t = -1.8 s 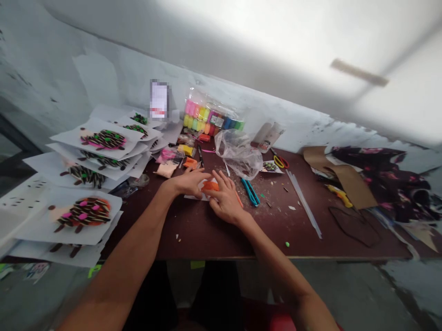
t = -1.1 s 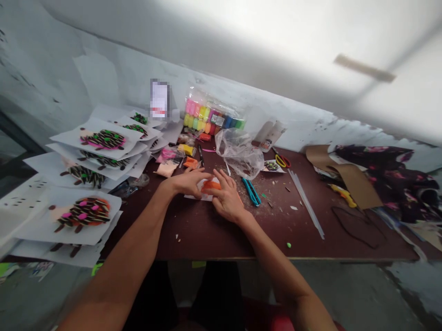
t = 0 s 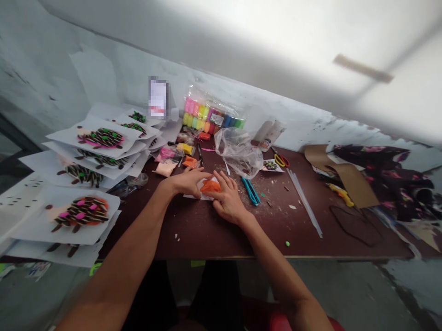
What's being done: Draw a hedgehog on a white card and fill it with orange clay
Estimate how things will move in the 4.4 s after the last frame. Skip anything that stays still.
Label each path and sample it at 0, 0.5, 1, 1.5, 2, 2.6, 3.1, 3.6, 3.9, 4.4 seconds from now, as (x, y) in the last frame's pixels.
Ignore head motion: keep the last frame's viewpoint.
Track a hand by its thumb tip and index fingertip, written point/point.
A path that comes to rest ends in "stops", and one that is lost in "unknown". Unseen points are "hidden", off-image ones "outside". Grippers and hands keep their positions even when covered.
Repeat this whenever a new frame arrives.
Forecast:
right hand: (214, 200)/(202, 192) (213, 200)/(200, 192) (219, 200)/(206, 195) (220, 198)/(208, 192) (223, 201)/(212, 192) (215, 200)/(210, 190) (218, 197)/(215, 190) stops

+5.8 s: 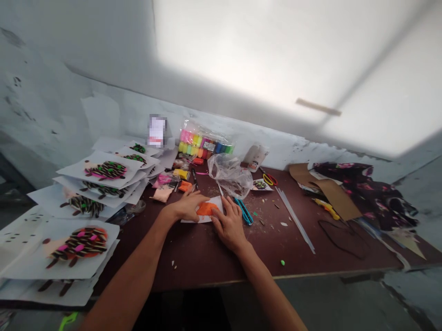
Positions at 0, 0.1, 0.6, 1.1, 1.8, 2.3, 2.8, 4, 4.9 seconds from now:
right hand: (212, 218)/(211, 211) (212, 217)/(211, 211) (212, 217)/(211, 212) (213, 216)/(211, 211) (223, 216)/(215, 209) (219, 217)/(213, 208) (217, 218)/(212, 212) (216, 216)/(214, 209) (205, 215)/(201, 205)

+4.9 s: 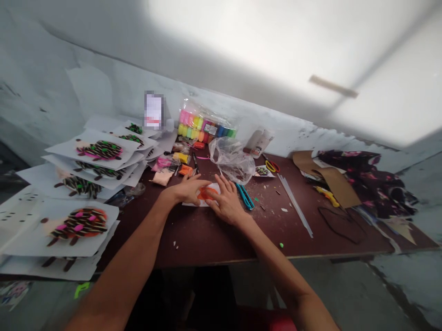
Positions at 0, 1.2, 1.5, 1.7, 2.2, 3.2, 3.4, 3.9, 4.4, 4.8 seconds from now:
right hand: (207, 200)/(203, 190) (207, 200)/(203, 195) (205, 202)/(203, 194) (207, 201)/(203, 194) (203, 206)/(200, 197) (206, 201)/(201, 196) (202, 206)/(197, 198) (199, 208)/(196, 200) (206, 202)/(204, 195) (211, 201)/(208, 194)

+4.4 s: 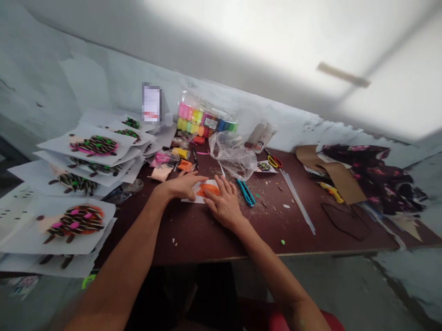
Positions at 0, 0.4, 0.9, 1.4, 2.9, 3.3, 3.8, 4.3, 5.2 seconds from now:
left hand: (192, 198)/(207, 181) (191, 198)/(207, 181) (191, 197)/(208, 182) (192, 195)/(208, 179) (190, 175)/(195, 178) (188, 176)/(194, 177) (193, 173)/(201, 174) (193, 176)/(202, 177) (196, 193)/(205, 177)
right hand: (206, 199)/(204, 191) (211, 198)/(209, 190) (208, 196)/(207, 187) (204, 197)/(202, 188) (223, 177)/(228, 186) (216, 185)/(213, 187) (216, 186)/(213, 187) (209, 189)/(205, 184) (203, 190)/(201, 183)

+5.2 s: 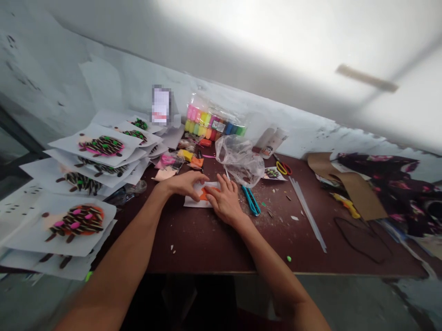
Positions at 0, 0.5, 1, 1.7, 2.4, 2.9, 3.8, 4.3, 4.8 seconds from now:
right hand: (206, 196)/(204, 187) (206, 195)/(205, 186) (211, 195)/(211, 188) (221, 195)/(220, 190) (220, 202)/(219, 194) (221, 204)/(220, 196) (219, 207)/(216, 200) (215, 209)/(211, 200) (211, 210)/(208, 199)

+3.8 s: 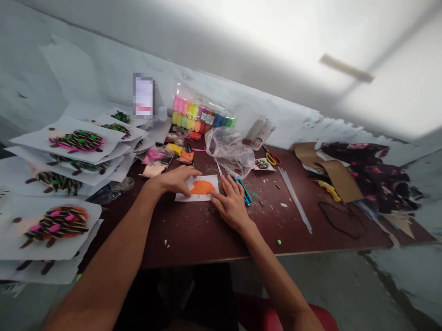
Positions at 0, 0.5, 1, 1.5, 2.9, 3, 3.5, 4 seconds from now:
right hand: (212, 199)/(209, 192) (208, 201)/(204, 193) (205, 202)/(200, 192) (198, 202)/(194, 191) (193, 203)/(190, 196) (192, 203)/(189, 196) (193, 204)/(189, 196) (193, 205)/(190, 193)

